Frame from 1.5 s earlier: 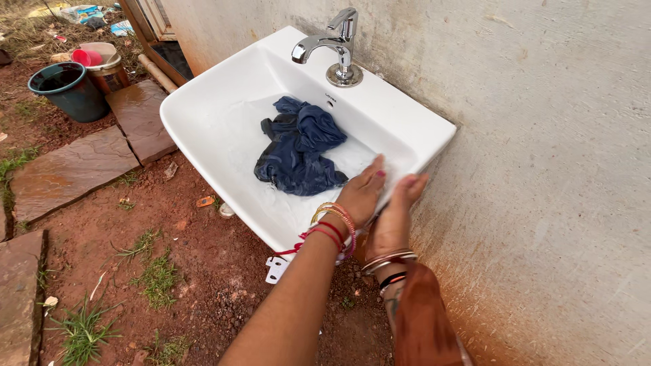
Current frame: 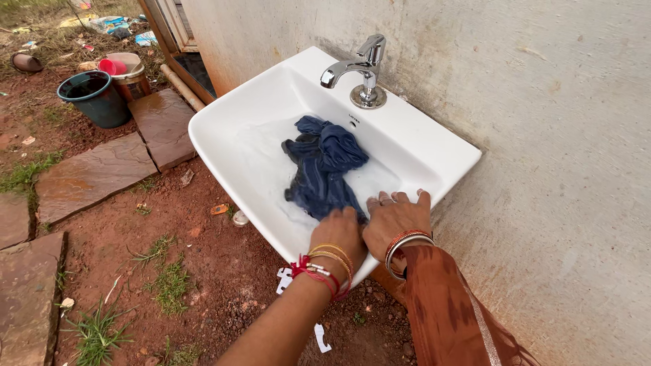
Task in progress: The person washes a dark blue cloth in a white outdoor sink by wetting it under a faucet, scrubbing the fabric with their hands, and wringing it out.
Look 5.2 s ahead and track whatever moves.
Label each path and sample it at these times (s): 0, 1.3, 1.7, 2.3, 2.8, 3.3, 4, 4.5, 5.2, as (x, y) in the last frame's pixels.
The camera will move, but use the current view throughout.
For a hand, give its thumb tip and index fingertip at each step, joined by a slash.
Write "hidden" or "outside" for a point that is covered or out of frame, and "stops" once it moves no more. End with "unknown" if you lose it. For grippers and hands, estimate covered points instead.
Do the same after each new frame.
dark blue cloth: (324, 168) (318, 160) (318, 152) stops
left hand: (360, 234)/(348, 223) (295, 209)/(290, 189) (325, 220)/(311, 196) (283, 171)/(265, 148) (334, 164)/(341, 161) (356, 139)/(361, 127) (400, 123)/(367, 102) (385, 104)/(363, 80) (393, 101)/(359, 75)
right hand: (381, 226)/(375, 203) (377, 223)/(375, 203) (378, 227)/(376, 204) (365, 221)/(369, 188) (364, 202)/(383, 179) (374, 135)/(370, 128) (391, 126)/(394, 95) (386, 149)/(393, 95) (389, 146)/(398, 89)

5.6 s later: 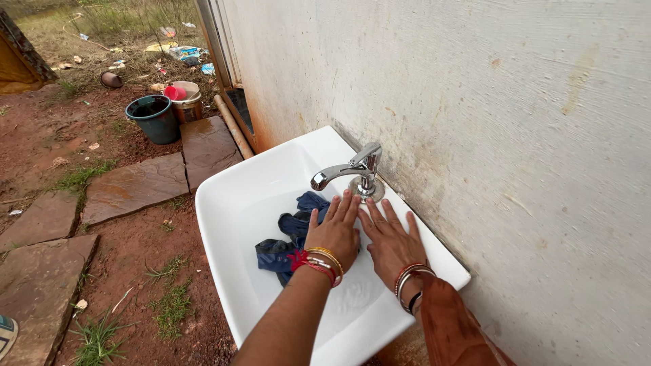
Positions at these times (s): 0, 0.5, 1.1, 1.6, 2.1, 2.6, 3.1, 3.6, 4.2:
left hand: (353, 228)/(354, 194) (317, 279)/(323, 272) (355, 175)/(342, 138) (355, 186)/(340, 183) (341, 165)/(337, 163) (349, 191)/(341, 178) (334, 172)/(336, 170) (348, 189)/(344, 184) (314, 262)/(329, 253)
right hand: (370, 245)/(357, 206) (332, 277)/(336, 267) (360, 137)/(349, 130) (344, 160)/(348, 156) (347, 160)/(366, 150) (366, 145)/(365, 143) (374, 154)/(369, 148) (369, 185)/(387, 157) (357, 257)/(348, 253)

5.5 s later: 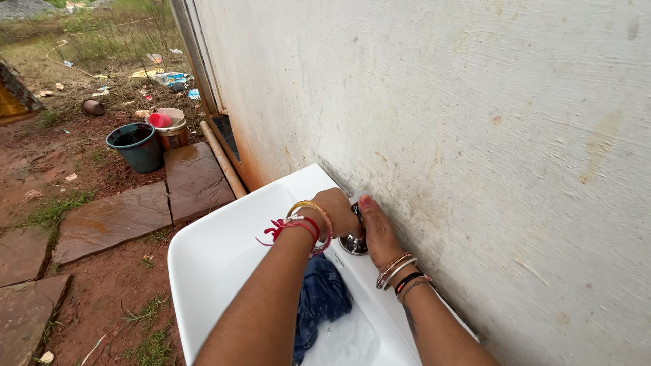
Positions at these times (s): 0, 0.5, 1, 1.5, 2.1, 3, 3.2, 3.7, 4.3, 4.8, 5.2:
left hand: (356, 234)/(343, 223) (325, 229)/(324, 220) (345, 252)/(328, 247) (335, 243)/(338, 212) (343, 227)/(339, 231) (334, 234)/(334, 228) (332, 255)/(340, 218) (342, 248)/(330, 242) (324, 230)/(323, 227) (342, 253)/(334, 252) (368, 264)/(357, 235)
right hand: (365, 198)/(353, 201) (356, 212)/(354, 214) (357, 221)/(353, 214) (359, 224)/(354, 209) (365, 215)/(358, 203) (368, 205)/(353, 218) (372, 207)/(355, 216) (373, 207)/(356, 220) (368, 216)/(365, 217) (363, 289)/(381, 230) (371, 266)/(377, 231)

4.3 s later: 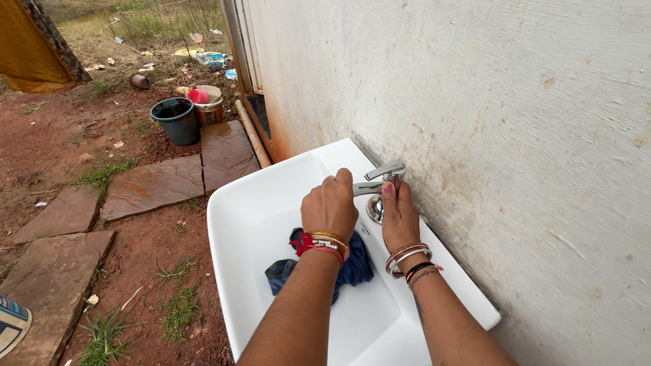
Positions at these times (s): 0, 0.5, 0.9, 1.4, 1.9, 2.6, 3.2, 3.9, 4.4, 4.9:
left hand: (343, 194)/(343, 191) (360, 218)/(351, 218) (384, 230)/(375, 203) (389, 206)/(384, 191) (377, 235)/(373, 204) (378, 217)/(374, 190) (378, 244)/(379, 213) (395, 235)/(393, 203) (394, 249)/(374, 207) (392, 230)/(370, 191)
right hand: (388, 184)/(385, 188) (377, 256)/(400, 201) (387, 234)/(395, 201) (373, 264)/(394, 202) (379, 248)/(389, 205) (371, 246)/(388, 198) (391, 240)/(386, 217) (399, 221)/(398, 214) (397, 221)/(396, 210) (390, 225)/(393, 208)

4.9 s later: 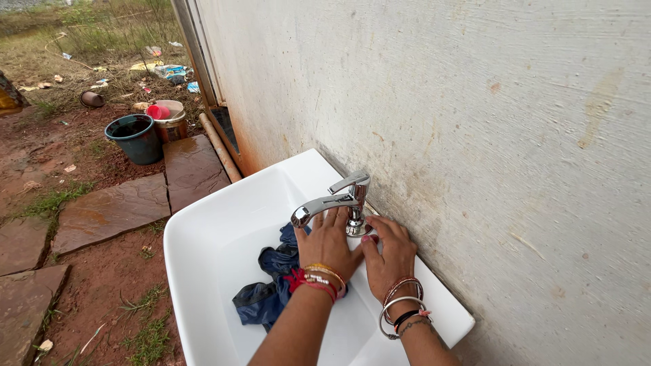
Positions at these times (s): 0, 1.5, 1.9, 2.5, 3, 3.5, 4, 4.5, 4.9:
left hand: (369, 241)/(344, 202) (372, 248)/(371, 213) (371, 264)/(369, 228) (374, 257)/(368, 221) (368, 252)/(339, 211) (377, 243)/(342, 204) (375, 258)/(364, 221) (378, 241)/(367, 208) (356, 279)/(353, 243)
right hand: (366, 236)/(368, 218) (370, 249)/(379, 226) (366, 252)/(379, 227) (371, 249)/(377, 228) (367, 250)/(377, 227) (357, 270)/(376, 226) (365, 262)/(377, 225) (363, 254)/(374, 225) (370, 279)/(369, 253)

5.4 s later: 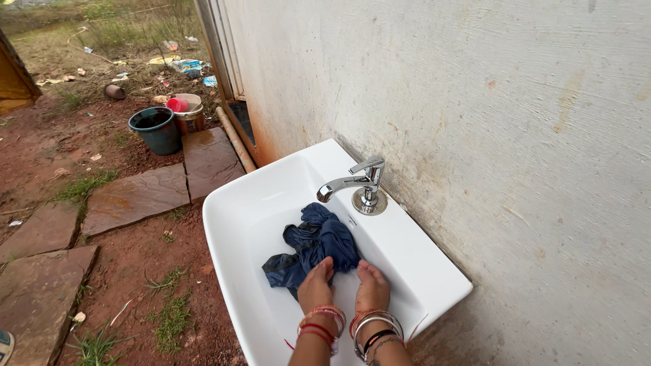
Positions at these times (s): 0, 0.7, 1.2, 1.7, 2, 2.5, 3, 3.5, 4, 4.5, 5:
left hand: (320, 264)/(327, 259) (378, 111)/(391, 104) (365, 191)/(346, 180) (369, 199)/(341, 196) (344, 189)/(337, 188) (339, 199)/(338, 194) (339, 187)/(337, 183) (361, 256)/(359, 223) (350, 195)/(348, 186) (344, 193)/(346, 182) (335, 203)/(335, 179)
right hand: (361, 263)/(360, 259) (385, 98)/(367, 104) (363, 164)/(361, 158) (360, 160)/(355, 158) (357, 162)/(355, 157) (360, 163)/(358, 157) (362, 164)/(360, 158) (363, 163)/(361, 158) (367, 158)/(356, 147) stops

